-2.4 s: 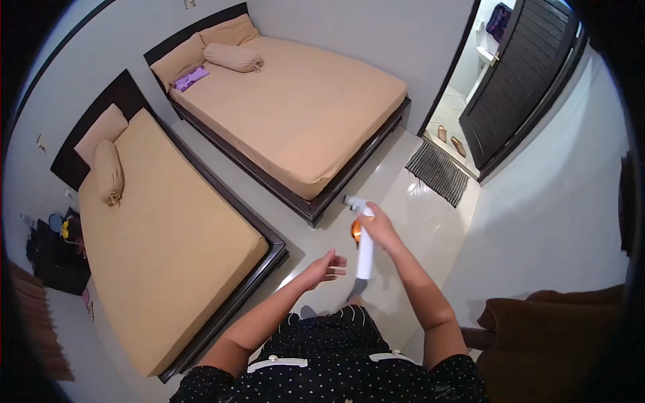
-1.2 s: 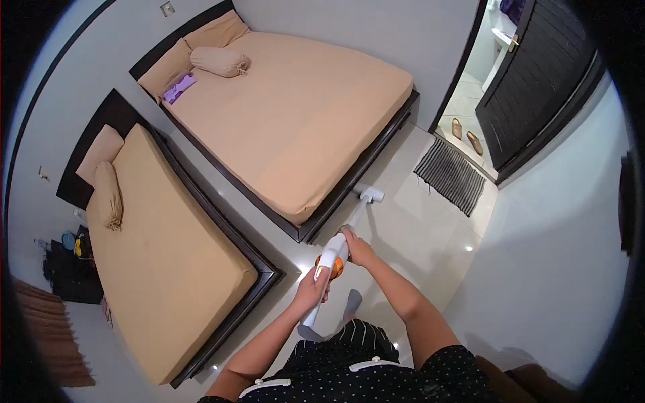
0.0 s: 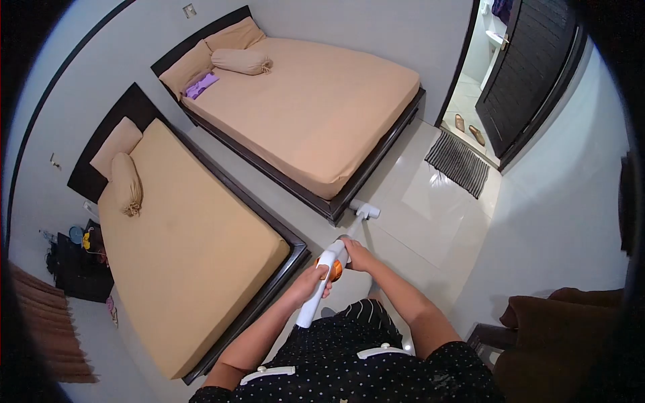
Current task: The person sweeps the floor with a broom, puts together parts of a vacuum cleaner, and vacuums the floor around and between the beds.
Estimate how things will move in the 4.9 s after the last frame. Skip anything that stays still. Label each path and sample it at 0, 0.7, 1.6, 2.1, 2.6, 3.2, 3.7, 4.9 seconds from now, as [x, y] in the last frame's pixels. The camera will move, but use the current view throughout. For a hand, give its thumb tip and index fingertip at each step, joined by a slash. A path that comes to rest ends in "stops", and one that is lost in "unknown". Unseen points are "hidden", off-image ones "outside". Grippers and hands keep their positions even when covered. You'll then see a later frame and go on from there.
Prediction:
white and orange stick vacuum cleaner: [333, 259] [369, 201] [341, 236] [328, 258] [388, 198] [397, 173] [337, 238] [438, 196]
left hand: [325, 265]/[330, 273] [372, 194]/[375, 206] [337, 230]/[343, 244] [320, 256]/[326, 270] [391, 183]/[393, 198] [402, 156]/[405, 169] [331, 232]/[336, 244] [449, 184]/[448, 197]
right hand: [345, 265]/[343, 241] [378, 209]/[374, 186] [355, 248]/[350, 219] [338, 267]/[339, 238] [388, 213]/[387, 189] [396, 186]/[394, 166] [345, 247]/[344, 223] [434, 210]/[436, 190]

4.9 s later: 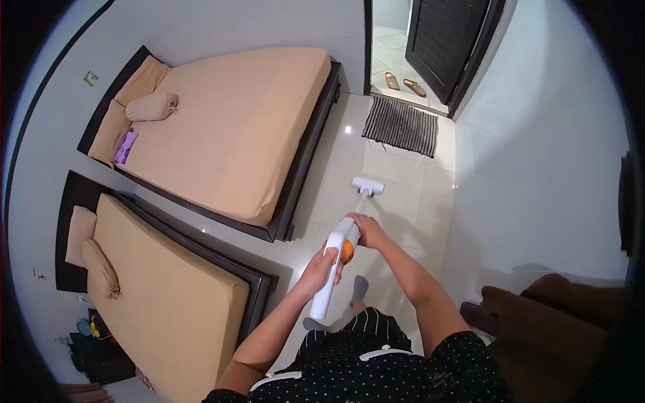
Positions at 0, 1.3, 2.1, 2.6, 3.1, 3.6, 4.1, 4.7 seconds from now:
white and orange stick vacuum cleaner: [342, 241] [351, 357] [434, 283] [375, 343] outside [279, 391] [277, 401] outside
left hand: [333, 249]/[340, 260] [346, 385]/[349, 385] [448, 299]/[445, 304] [377, 371]/[380, 368] outside outside outside outside
right hand: [353, 241]/[349, 218] [361, 343]/[364, 325] [432, 277]/[435, 258] [380, 327]/[378, 312] [301, 385]/[287, 375] [294, 370]/[275, 359] [292, 381]/[273, 372] outside

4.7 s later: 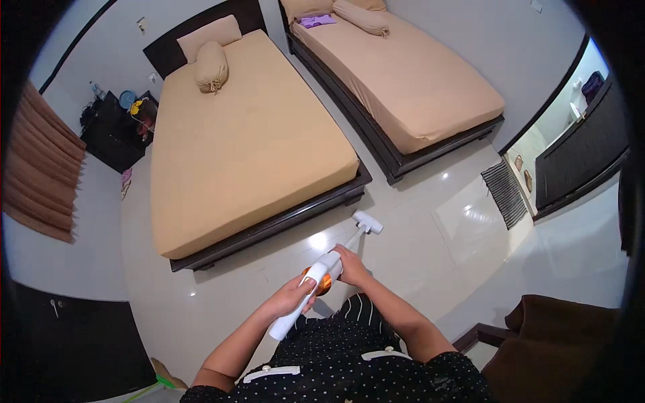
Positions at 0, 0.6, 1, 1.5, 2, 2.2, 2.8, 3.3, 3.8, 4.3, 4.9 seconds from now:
white and orange stick vacuum cleaner: [321, 272] [352, 219] [360, 203] [284, 207] [252, 207] [248, 203] [375, 181] [375, 190] [262, 245] [272, 255] [326, 247]
left hand: [315, 278]/[318, 289] [351, 214]/[354, 225] [359, 195]/[361, 207] [270, 199]/[274, 211] [230, 194]/[233, 207] [227, 186]/[229, 201] [377, 167]/[372, 180] [374, 181]/[371, 191] [241, 241]/[240, 251] [252, 254]/[250, 265] unknown
right hand: [335, 272]/[335, 250] [360, 227]/[359, 209] [366, 212]/[367, 196] [303, 215]/[308, 202] [272, 224]/[279, 204] [268, 223]/[276, 201] [379, 199]/[384, 180] [378, 207]/[384, 187] [283, 256]/[290, 235] [288, 267]/[299, 245] [389, 270]/[409, 254]

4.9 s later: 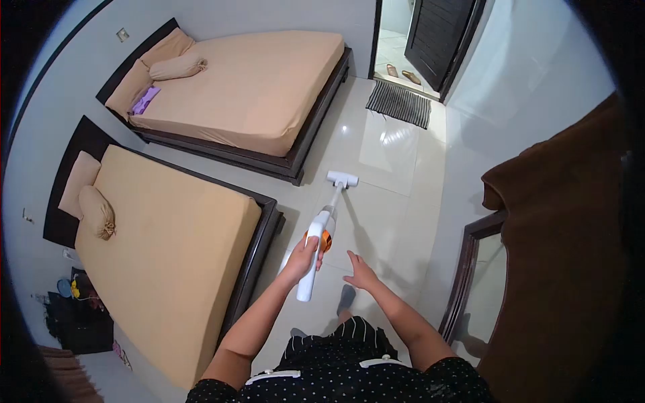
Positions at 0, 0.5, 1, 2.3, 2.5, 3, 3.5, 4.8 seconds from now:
white and orange stick vacuum cleaner: [268, 324] [295, 289] [262, 369] [380, 244] [365, 279] [313, 383] [355, 359] [423, 327]
right hand: [345, 279]/[350, 251] [320, 300]/[327, 271] [281, 357]/[277, 338] [378, 246]/[376, 223] [368, 277]/[367, 254] [325, 369]/[328, 351] [356, 347]/[361, 325] [428, 348]/[441, 337]

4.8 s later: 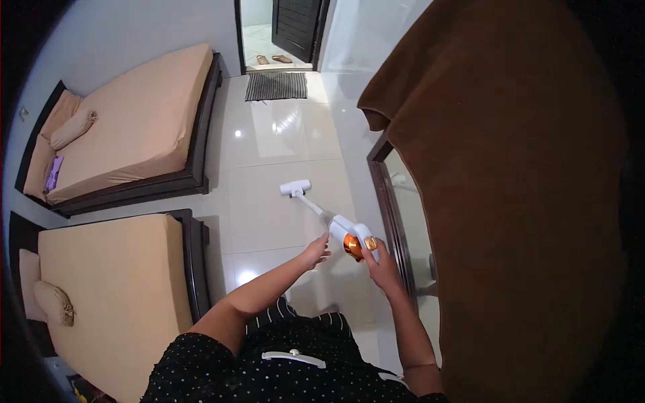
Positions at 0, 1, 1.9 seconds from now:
white and orange stick vacuum cleaner: [349, 235] [406, 296] [381, 180]
left hand: [329, 232]/[330, 241] [385, 278]/[388, 280] [344, 212]/[343, 216]
right hand: [366, 251]/[376, 238] [429, 316]/[434, 301] [395, 188]/[404, 178]

